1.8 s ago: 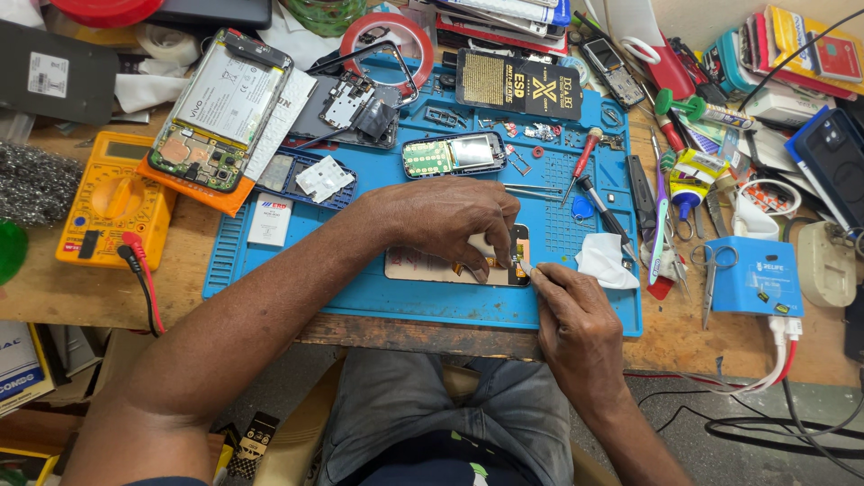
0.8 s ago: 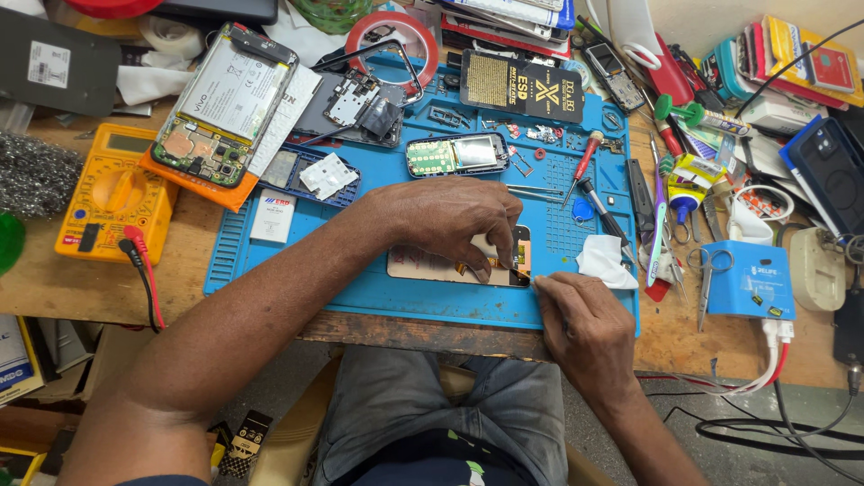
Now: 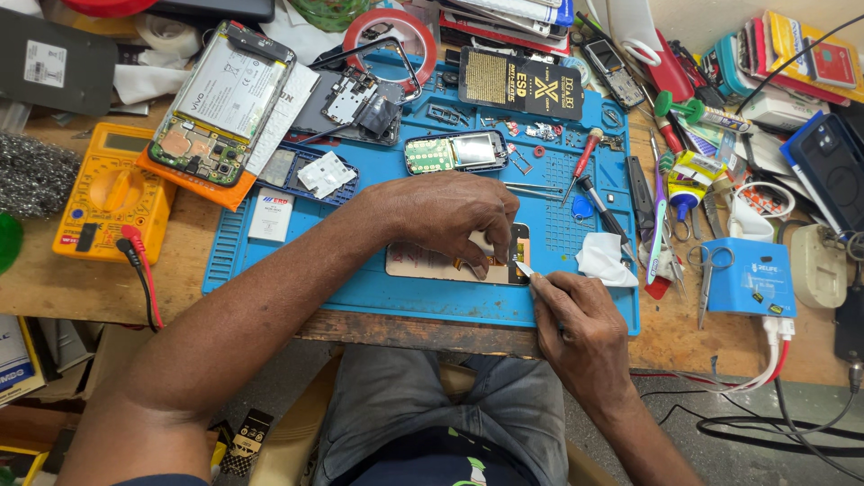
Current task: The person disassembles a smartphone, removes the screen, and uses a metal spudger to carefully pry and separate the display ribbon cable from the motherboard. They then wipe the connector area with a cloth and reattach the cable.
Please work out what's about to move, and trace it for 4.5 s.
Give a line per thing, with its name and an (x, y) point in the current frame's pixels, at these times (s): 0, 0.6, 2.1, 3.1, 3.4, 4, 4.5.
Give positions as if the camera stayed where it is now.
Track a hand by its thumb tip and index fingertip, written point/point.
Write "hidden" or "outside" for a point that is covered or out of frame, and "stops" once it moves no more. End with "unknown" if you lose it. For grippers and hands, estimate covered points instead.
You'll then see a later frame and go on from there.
left hand: (475, 284)/(498, 267) (476, 285)/(502, 267) (475, 288)/(509, 271) (479, 285)/(515, 264) stops
right hand: (536, 300)/(535, 276) (537, 297)/(536, 276) (535, 298)/(538, 280) (530, 273)/(532, 258) (525, 272)/(533, 260) (532, 261)/(541, 252) (534, 258)/(542, 256)

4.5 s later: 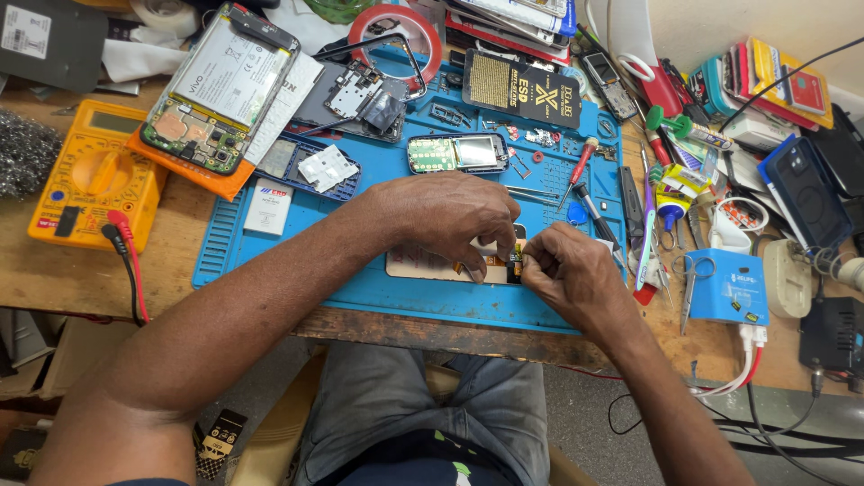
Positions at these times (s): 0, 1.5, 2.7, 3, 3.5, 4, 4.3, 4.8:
left hand: (475, 288)/(505, 264) (474, 289)/(508, 266) (473, 295)/(505, 272) (474, 297)/(507, 275) (476, 297)/(509, 271) (475, 296)/(511, 267) (468, 291)/(501, 236) (473, 293)/(498, 236)
right hand: (527, 262)/(535, 259) (522, 261)/(530, 264) (531, 277)/(541, 276) (549, 275)/(546, 276) (536, 267)/(543, 269) (558, 273)/(562, 261) (542, 294)/(549, 270) (501, 323)/(519, 278)

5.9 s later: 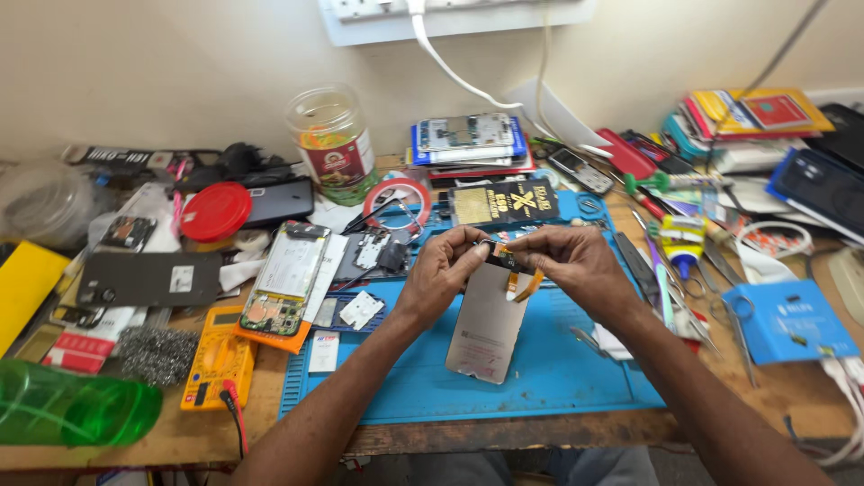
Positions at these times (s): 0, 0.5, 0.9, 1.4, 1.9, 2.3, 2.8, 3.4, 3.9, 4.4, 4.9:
phone display panel with ribbon cable: (489, 319) (482, 320) (481, 321) (485, 285) (484, 280) (481, 286) (487, 284) (514, 308) (513, 308) (515, 314) (522, 315)
purple and white toothbrush: (661, 274) (661, 274) (661, 274) (661, 274) (661, 274) (661, 274) (661, 274) (666, 258) (615, 243) (524, 255) (534, 250)
left hand: (489, 254)/(492, 247) (477, 248)/(473, 263) (475, 248)/(473, 266) (446, 228)/(456, 243) (446, 220)/(457, 230) (448, 228)/(452, 235) (452, 227)/(458, 235) (487, 242)/(493, 249) (488, 241)/(492, 248) (492, 245)/(494, 254) (498, 243)/(499, 254)
right hand: (521, 260)/(509, 247) (503, 253)/(493, 244) (497, 257)/(489, 248) (572, 199)/(573, 182) (617, 252)/(620, 238) (670, 307)/(671, 289) (711, 282)/(710, 268) (690, 279)/(690, 253) (636, 258)/(614, 231) (541, 259)/(530, 246) (551, 261)/(535, 244)

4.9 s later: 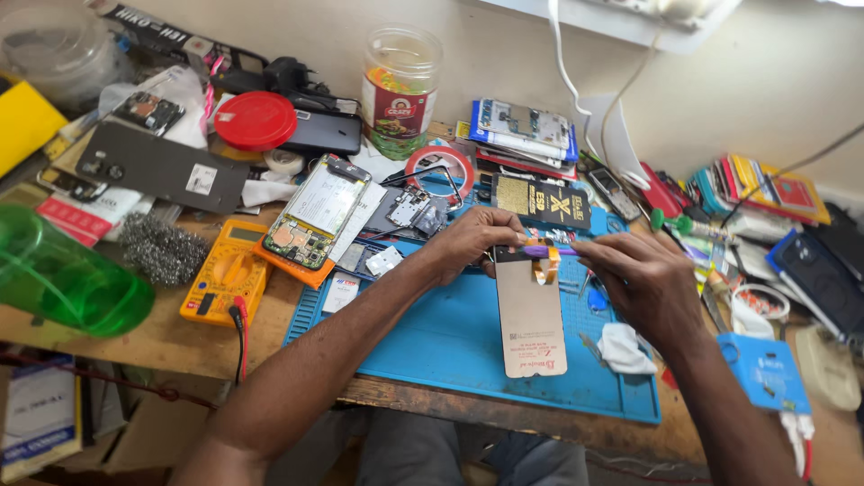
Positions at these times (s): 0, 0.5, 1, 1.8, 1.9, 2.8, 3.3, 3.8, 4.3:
phone display panel with ribbon cable: (529, 311) (527, 314) (525, 320) (532, 306) (529, 305) (506, 328) (507, 331) (514, 322) (510, 322)
purple and white toothbrush: (570, 252) (565, 259) (567, 266) (656, 306) stops
left hand: (526, 238)/(523, 248) (526, 245)/(525, 253) (524, 248)/(524, 257) (527, 231)/(525, 253) (525, 225)/(524, 249) (511, 255)/(516, 270) (515, 265)/(517, 272) (518, 264)/(525, 266) (523, 259)/(520, 266)
right hand: (576, 268)/(567, 247) (580, 272)/(568, 252) (571, 282)/(552, 261) (556, 249)/(549, 232) (546, 244)/(539, 230) (532, 267)/(524, 263) (532, 269)/(526, 267) (547, 257)/(536, 266) (530, 269)/(526, 267)

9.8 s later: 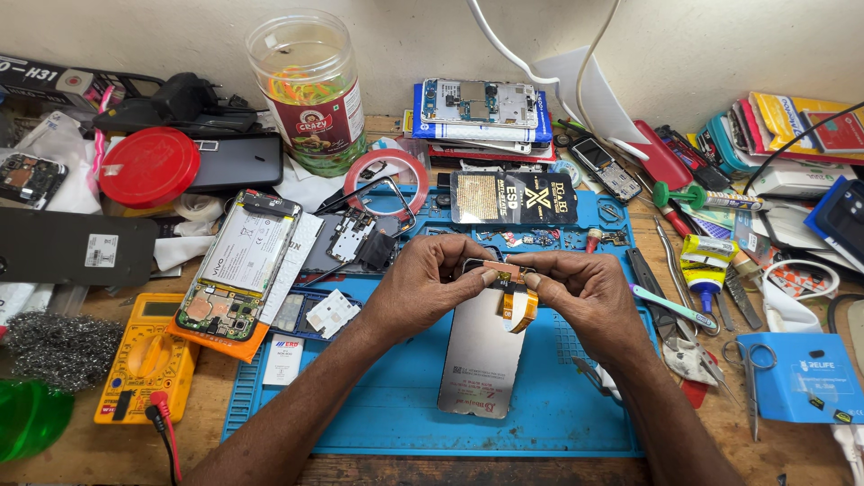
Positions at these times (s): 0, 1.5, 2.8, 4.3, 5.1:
phone display panel with ribbon cable: (483, 340) (483, 317) (468, 223) (483, 217) (549, 172)
left hand: (495, 276)/(496, 272) (494, 266)/(496, 246) (459, 212)/(465, 206) (478, 240)/(474, 225) (494, 282)/(507, 264)
right hand: (527, 284)/(513, 263) (534, 275)/(527, 243) (477, 298)/(479, 256) (487, 284)/(488, 246) (522, 248)/(534, 218)

